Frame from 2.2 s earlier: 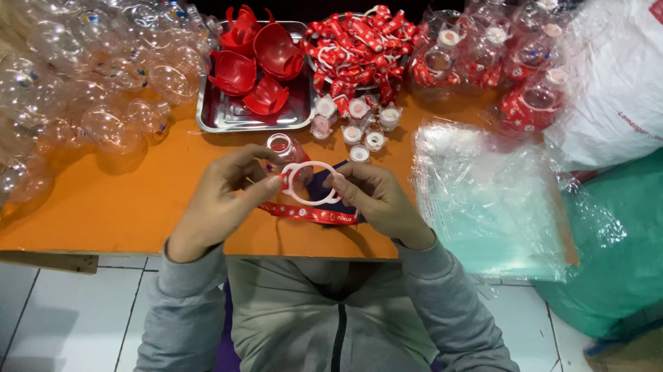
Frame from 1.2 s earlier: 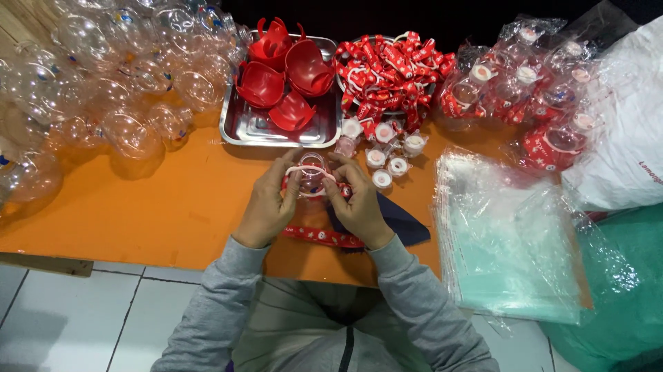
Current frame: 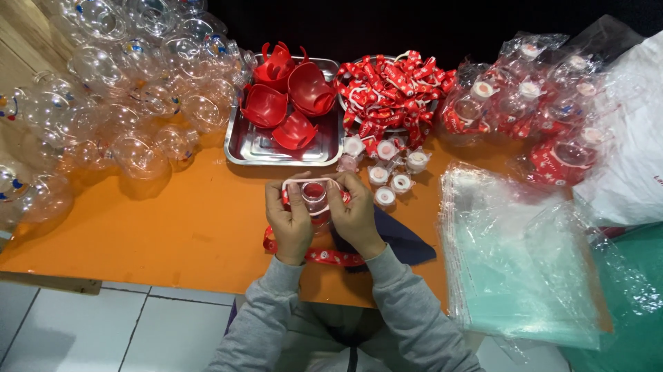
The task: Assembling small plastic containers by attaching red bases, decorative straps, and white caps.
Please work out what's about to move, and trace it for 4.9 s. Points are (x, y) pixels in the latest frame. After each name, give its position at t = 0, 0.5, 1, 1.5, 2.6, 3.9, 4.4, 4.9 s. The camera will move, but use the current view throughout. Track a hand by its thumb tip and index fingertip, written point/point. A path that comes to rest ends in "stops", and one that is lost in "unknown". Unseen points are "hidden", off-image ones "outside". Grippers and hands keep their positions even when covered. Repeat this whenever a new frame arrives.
clear round bottle with red base: (314, 200) (318, 205) (314, 206) (314, 211) (323, 216) (329, 211) (332, 215) (335, 219)
red patterned strap with white ring: (321, 255) (325, 254) (323, 257) (322, 255) (319, 255) (322, 257) (309, 248) (316, 246)
left hand: (293, 183)/(299, 185) (293, 186)/(292, 196) (291, 198)/(296, 202) (294, 203)/(292, 214) (298, 211)/(292, 223) (277, 231)/(280, 206) (247, 222)/(251, 204) (248, 223)/(247, 206)
right hand: (330, 181)/(336, 196) (340, 193)/(339, 204) (340, 201)/(337, 210) (341, 199)/(342, 218) (307, 242)/(322, 199) (376, 228)/(372, 218) (393, 217)/(393, 192) (389, 218)/(392, 196)

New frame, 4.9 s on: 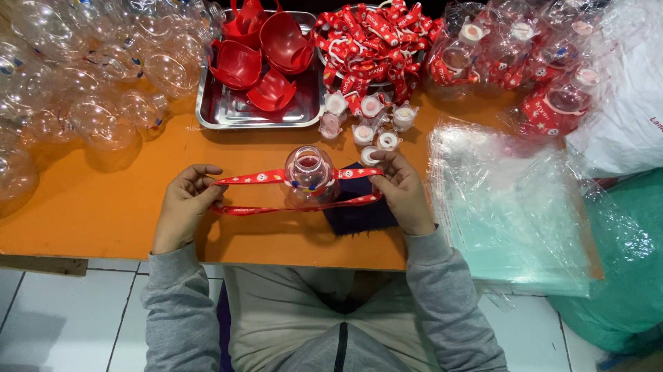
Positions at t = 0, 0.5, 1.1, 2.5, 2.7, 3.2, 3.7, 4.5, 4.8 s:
red patterned strap with white ring: (295, 209) (298, 207) (301, 206) (310, 184) (300, 129) (273, 174) (267, 169) (264, 175) (262, 178)
left hand: (222, 189)/(220, 172) (237, 202)/(223, 183) (270, 214)/(269, 210) (297, 212)/(294, 174) (244, 132)/(240, 112) (230, 187)/(230, 172) (216, 177)/(235, 178) (210, 194)/(213, 180) (216, 200)/(207, 195)
right hand: (369, 174)/(371, 151) (369, 184)/(377, 170) (360, 209)/(356, 202) (360, 162)/(352, 172) (375, 130)/(371, 140) (370, 183)/(373, 164) (362, 190)/(367, 173) (366, 194)/(367, 181) (360, 205)/(358, 195)

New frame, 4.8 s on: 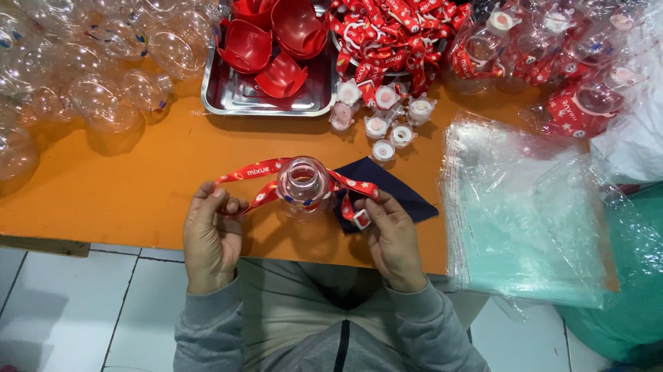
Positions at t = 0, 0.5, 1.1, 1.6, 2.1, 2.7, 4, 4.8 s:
clear round bottle with red base: (304, 185) (304, 185) (287, 183) (291, 188) (297, 184) (291, 190) (285, 174) (298, 175)
red patterned strap with white ring: (269, 169) (277, 206) (294, 212) (296, 212) (299, 210) (298, 208) (288, 199) (275, 197)
left hand: (221, 191)/(212, 185) (284, 226)/(275, 217) (302, 229)/(289, 216) (312, 229)/(295, 218) (308, 227)/(295, 225) (305, 217)/(294, 220) (271, 191)/(242, 159) (282, 199)/(251, 165)
right hand: (371, 203)/(369, 192) (321, 216)/(326, 202) (310, 218)/(320, 203) (300, 226)/(315, 203) (307, 218)/(316, 203) (301, 228)/(313, 201) (311, 229)/(323, 200) (325, 230)/(326, 220)

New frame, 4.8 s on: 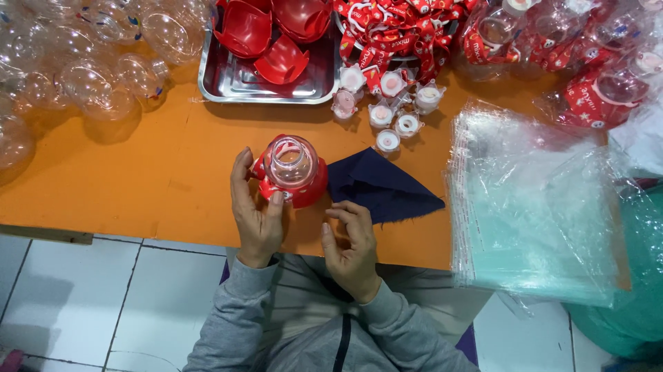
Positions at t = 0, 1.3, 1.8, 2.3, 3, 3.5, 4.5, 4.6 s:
clear round bottle with red base: (291, 170) (295, 173) (296, 170) (295, 170) (300, 170) (318, 176) stops
red patterned strap with white ring: (275, 189) (271, 183) (269, 181) (271, 181) (278, 185) (294, 186) (293, 184) (290, 181)
left hand: (281, 192)/(251, 156) (251, 197)/(253, 162) (248, 192)/(251, 163) (248, 190)/(255, 164) (267, 190)/(272, 169) (304, 203)/(297, 169) (327, 211)/(300, 164) (327, 207)/(299, 165)
right hand: (327, 223)/(328, 213) (330, 235)/(331, 228) (329, 234)/(328, 226) (326, 233)/(326, 225) (322, 236)/(321, 233) (320, 240)/(318, 239) stops

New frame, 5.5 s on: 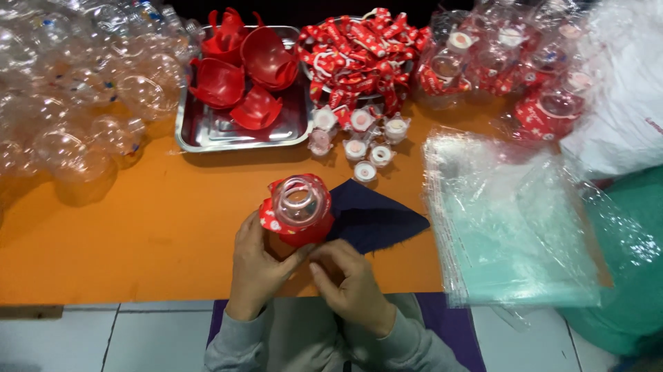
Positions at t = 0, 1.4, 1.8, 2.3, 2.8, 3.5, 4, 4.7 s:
white cap in clear wrap: (365, 172) (361, 181) (319, 181) (303, 189) (297, 196) (292, 193) stops
left hand: (311, 247)/(276, 201) (315, 249)/(279, 206) (313, 249)/(277, 207) (309, 247)/(277, 209) (310, 247)/(275, 207) (310, 244)/(276, 207) (309, 246)/(276, 204) (297, 243)/(241, 207)
right hand: (311, 265)/(308, 260) (350, 195)/(368, 168) (313, 198)/(310, 164) (302, 205)/(287, 172) (298, 206)/(278, 190) (299, 206)/(279, 174) (288, 221)/(268, 161) (304, 213)/(283, 153)

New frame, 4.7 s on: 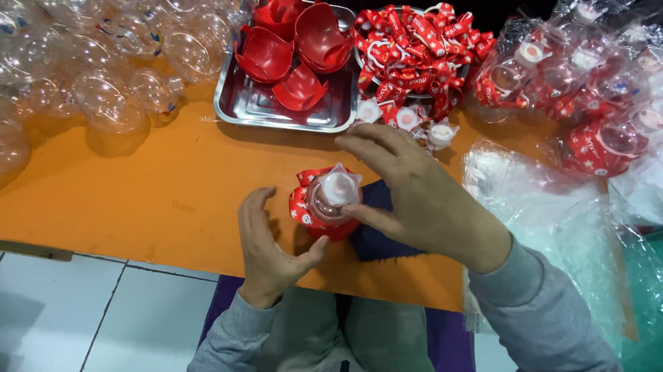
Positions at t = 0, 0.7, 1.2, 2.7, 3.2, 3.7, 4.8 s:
white cap in clear wrap: (339, 188) (336, 181) (337, 180) (425, 153) (394, 169) (397, 173) (397, 173)
white cap in clear wrap: (395, 144) (395, 144) (395, 144) (395, 144) (395, 144) (395, 144) (363, 155)
left hand: (326, 235)/(274, 190) (348, 219)/(321, 168) stops
right hand: (346, 208)/(336, 141) (316, 194)/(339, 179) (328, 201)/(332, 164) (409, 160)/(421, 148) (382, 179)/(387, 167) (433, 165)/(437, 152) (377, 167)/(374, 166)

